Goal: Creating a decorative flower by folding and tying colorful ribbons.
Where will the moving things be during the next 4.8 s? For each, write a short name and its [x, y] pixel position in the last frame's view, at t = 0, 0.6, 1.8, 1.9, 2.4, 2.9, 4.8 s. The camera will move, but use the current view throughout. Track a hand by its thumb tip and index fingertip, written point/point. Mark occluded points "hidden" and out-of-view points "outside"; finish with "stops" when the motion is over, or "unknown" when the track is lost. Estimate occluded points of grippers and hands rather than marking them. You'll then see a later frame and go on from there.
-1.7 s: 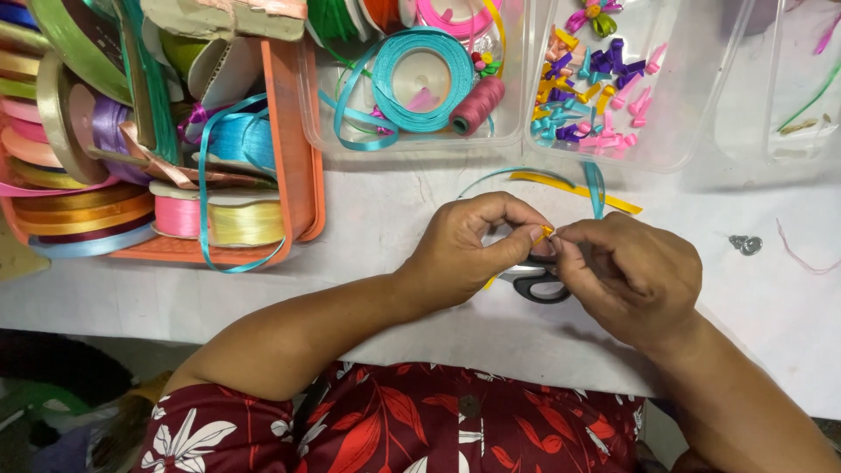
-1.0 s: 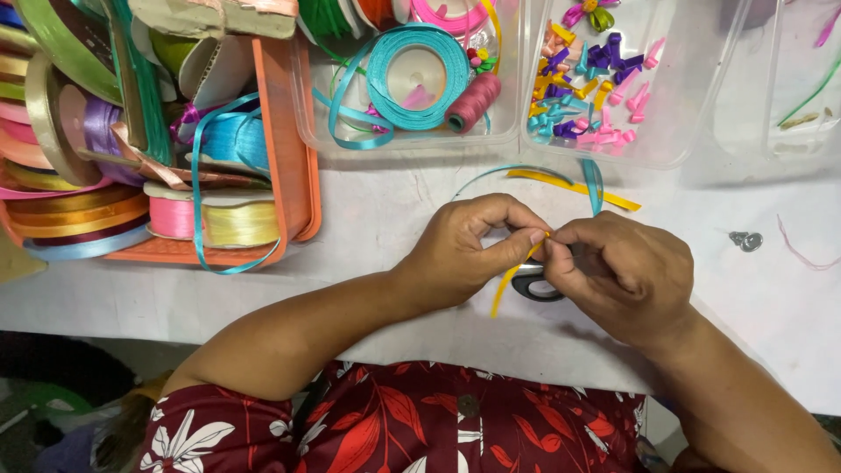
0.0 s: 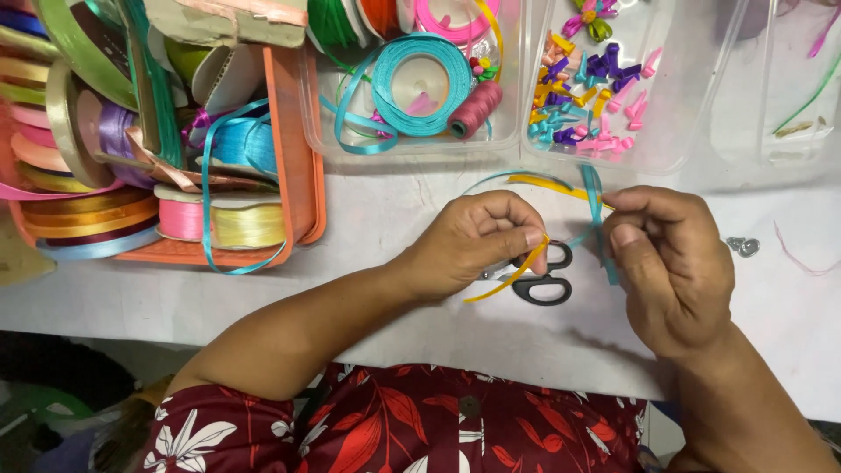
yellow ribbon strip with folded tip: [520, 268] [515, 255] [515, 257] [515, 258] [514, 262] [511, 264] [497, 268]
needle with pink thread: [591, 219] [549, 239] [546, 237] [546, 238] [546, 237] [543, 235] hidden
left hand: [539, 235]/[540, 241] [530, 229]/[532, 235] [534, 233]/[534, 235] [534, 233]/[533, 235] [534, 234]/[533, 236] [534, 231]/[530, 233] [525, 227]/[525, 223]
right hand: [621, 232]/[609, 206] [564, 236]/[562, 230] [553, 231]/[553, 236] stops

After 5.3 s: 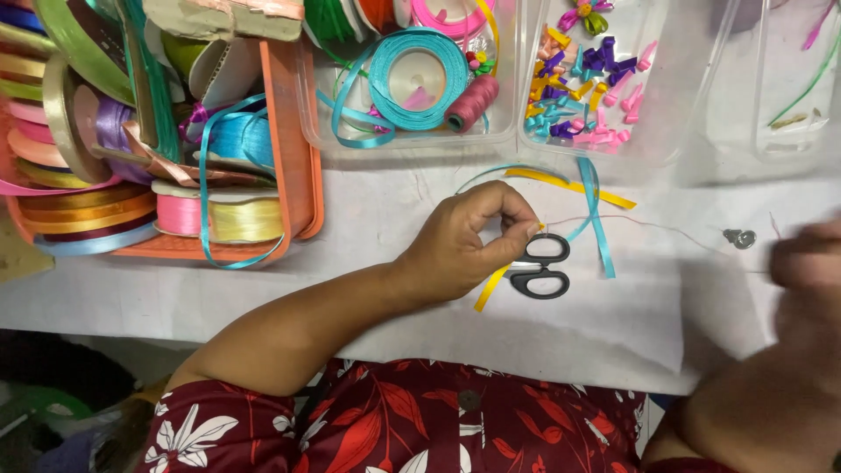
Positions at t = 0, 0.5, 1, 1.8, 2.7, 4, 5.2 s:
yellow ribbon strip with folded tip: [498, 275] [502, 285] [506, 269] [543, 224] [536, 263] [507, 274] [512, 247]
needle with pink thread: [683, 234] hidden hidden [564, 214] [560, 213] [556, 214] [549, 224]
left hand: [531, 227]/[529, 224] [539, 244]/[537, 239] [544, 244]/[547, 237] [541, 229]/[548, 217] [541, 236]/[553, 229] [540, 237]/[541, 237] [527, 222]/[531, 228]
right hand: [759, 221]/[780, 205] [554, 244]/[559, 232] [562, 233]/[571, 233] [556, 231]/[552, 230] [565, 228]/[570, 228] [553, 230]/[565, 242] [577, 222]/[562, 213]

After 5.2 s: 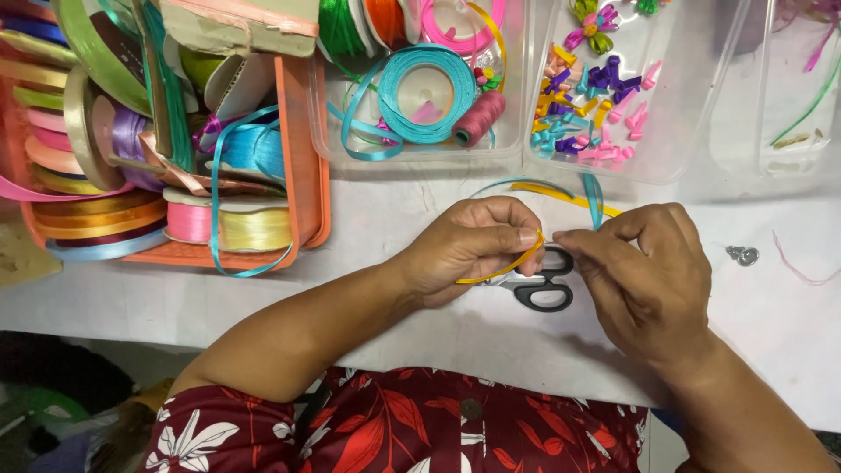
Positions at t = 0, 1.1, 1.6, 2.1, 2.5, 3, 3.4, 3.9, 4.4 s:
right hand: [579, 239]/[564, 230] [569, 245]/[558, 236] [557, 248]/[555, 242] [558, 249]/[553, 234] [559, 246]/[551, 231] [556, 243]/[553, 235] [563, 245]/[556, 243] [564, 244]/[557, 239] [555, 249]/[555, 237]

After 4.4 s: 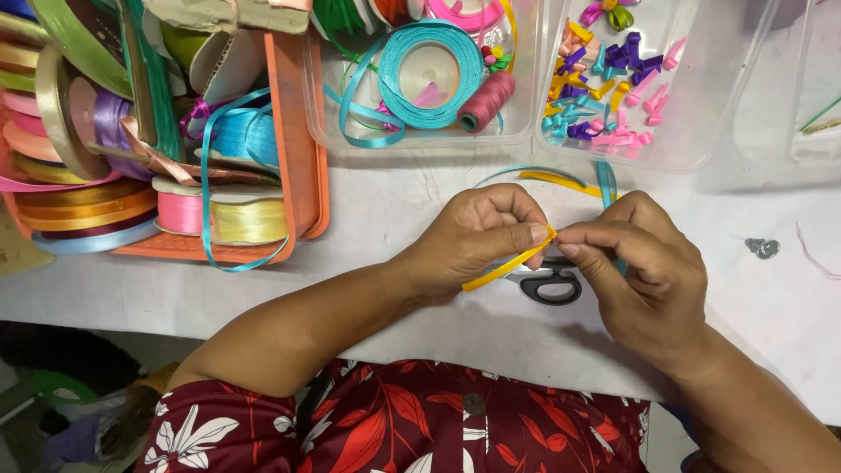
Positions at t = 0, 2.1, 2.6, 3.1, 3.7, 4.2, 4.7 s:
yellow ribbon strip with folded tip: [518, 261] [494, 260] [550, 246] [561, 254] [559, 245] [534, 269] [556, 245]
needle with pink thread: [556, 238] hidden [621, 233] [572, 229] stops
left hand: [545, 234]/[542, 237] [519, 211]/[523, 207] [540, 246]/[537, 249] [549, 256]/[546, 259] [553, 249]/[561, 242] [554, 253]/[562, 236] [550, 248]/[555, 242]

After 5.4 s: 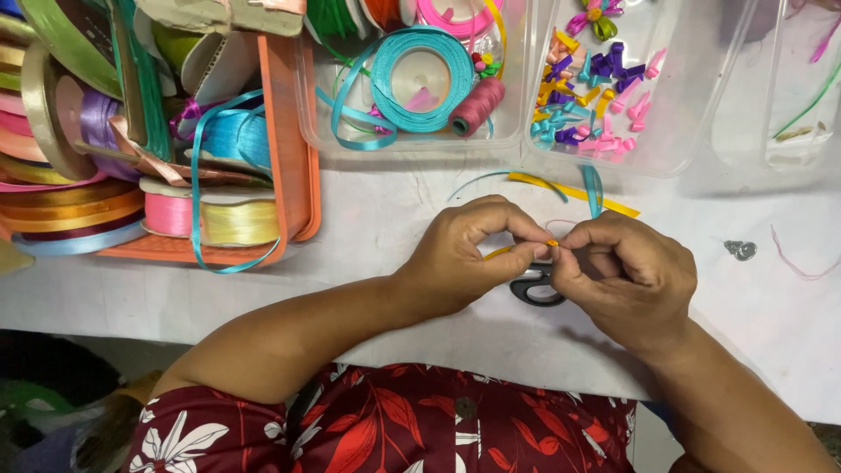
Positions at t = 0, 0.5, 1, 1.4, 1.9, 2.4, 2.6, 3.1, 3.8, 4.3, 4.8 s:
yellow ribbon strip with folded tip: [513, 248] [549, 247] [550, 249] [514, 257] [515, 257] [513, 258] [514, 260] [516, 253] [511, 261] [502, 277] [493, 267]
needle with pink thread: [560, 222] [559, 225] [559, 227] [564, 237] [551, 238] [548, 238] [547, 243] [545, 233] [544, 232] [545, 231] [687, 255]
short turquoise ribbon strip: [593, 197] [593, 197] [593, 197] [593, 197] [593, 197] [593, 197] [593, 197] [593, 197] [593, 197] [593, 197] [540, 231]
short turquoise ribbon strip: [601, 193] [601, 193] [601, 193] [601, 193] [601, 193] [601, 193] [601, 193] [601, 193] [601, 193] [601, 193] [576, 196]
left hand: [541, 249]/[547, 243] [544, 250]/[543, 252] [542, 251]/[541, 256] [532, 232]/[532, 235] [529, 229]/[530, 232] [531, 233]/[533, 236] [532, 237]/[534, 240] [530, 226]/[531, 229] [533, 234]/[529, 236] [537, 247]/[533, 245] [525, 226]/[523, 226]
right hand: [560, 238]/[571, 246] [551, 245]/[566, 242] [556, 255]/[567, 242] [611, 243]/[614, 225] [572, 239]/[565, 230] [561, 241]/[559, 233] [556, 239]/[554, 240] [556, 239]/[550, 228] [553, 240]/[551, 231] [548, 252]/[540, 244] [768, 287]/[787, 303]

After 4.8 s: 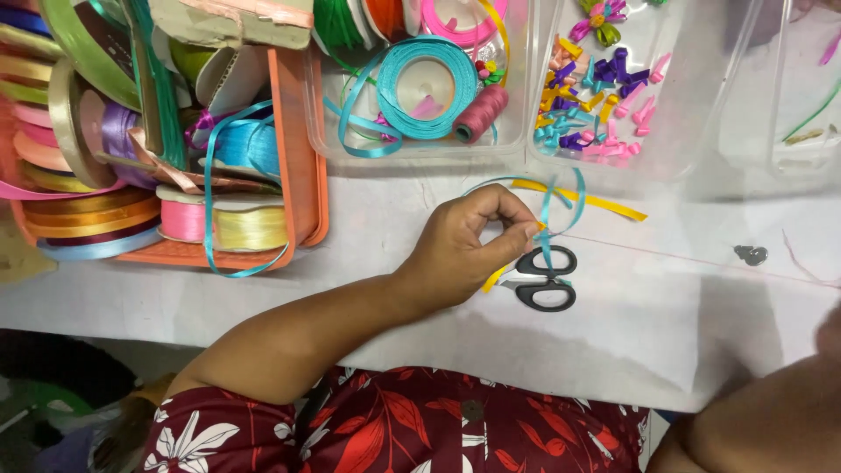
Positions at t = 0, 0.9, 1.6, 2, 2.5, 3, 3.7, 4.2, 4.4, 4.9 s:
yellow ribbon strip with folded tip: [499, 272] [504, 282] [491, 253] [500, 240] [554, 250] [562, 251] [536, 274] [510, 273] [512, 276] [517, 287]
needle with pink thread: [696, 260] hidden hidden hidden hidden [570, 234] [571, 284] [566, 244] [567, 232] [565, 234]
short turquoise ribbon strip: [545, 236] [590, 237] [592, 214] [593, 202] stops
short turquoise ribbon strip: [581, 202] [611, 231] [704, 154] stops
left hand: [532, 231]/[529, 231] [545, 254]/[541, 256] [519, 209]/[522, 207] [517, 203]/[520, 198] [544, 249]/[543, 250] [551, 257]/[553, 249] [548, 253]/[555, 245] [545, 241]/[548, 240] [546, 245]/[551, 243] [551, 257]/[554, 250]
right hand: [778, 294]/[800, 309] [628, 218]/[627, 211] unknown

